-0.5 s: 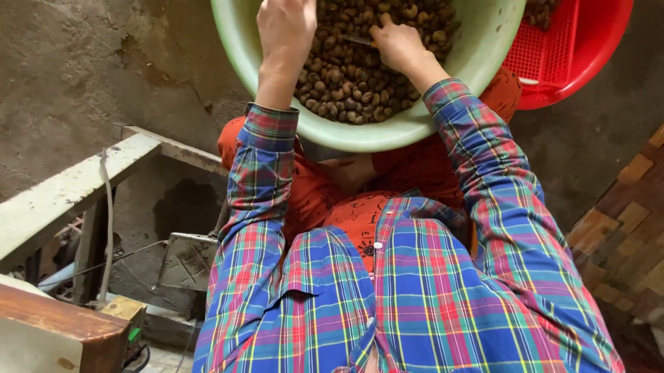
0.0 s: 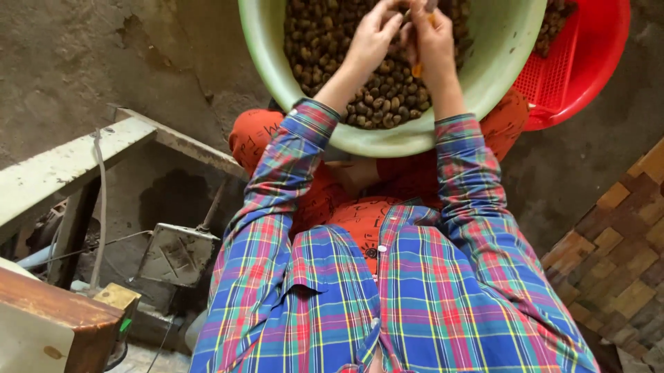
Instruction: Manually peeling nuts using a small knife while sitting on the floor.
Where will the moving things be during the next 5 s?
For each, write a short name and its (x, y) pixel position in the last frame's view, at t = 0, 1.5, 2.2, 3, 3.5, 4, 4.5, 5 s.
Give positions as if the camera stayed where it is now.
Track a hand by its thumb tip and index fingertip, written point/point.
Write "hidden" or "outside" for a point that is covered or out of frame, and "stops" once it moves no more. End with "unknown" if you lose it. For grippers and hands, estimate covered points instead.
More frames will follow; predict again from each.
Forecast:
small knife with orange handle: (423, 39) (410, 39) (410, 34) (407, 28) (414, 27) (422, 26) (431, 24) (413, 39)
small brown nut: (406, 16) (391, 9) (391, 8) (398, 19) hidden hidden hidden hidden
left hand: (395, 17)/(398, 9) (384, 10)/outside (381, 11)/(392, 4) (387, 17)/(394, 13) (396, 12)/(397, 4) (384, 14)/outside (394, 11)/outside (392, 16)/outside
right hand: (420, 4)/(404, 9) (417, 19)/outside (414, 18)/outside (396, 34)/(400, 7) (546, 13)/(544, 22) outside (408, 10)/(409, 5) (422, 18)/(407, 1)

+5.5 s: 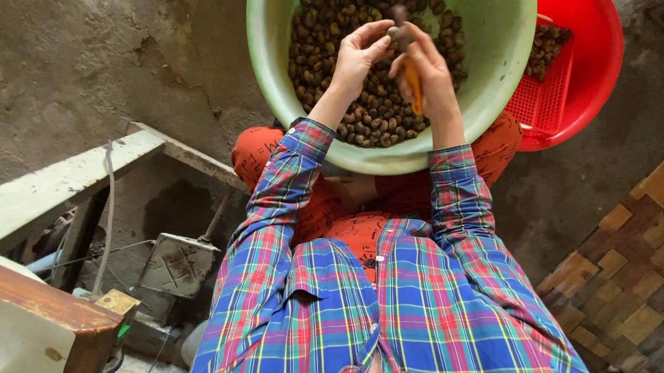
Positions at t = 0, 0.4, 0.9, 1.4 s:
right hand: (415, 44)/(403, 24) (409, 48)/(397, 27) (408, 48)/(400, 23) (399, 51)/(395, 28)

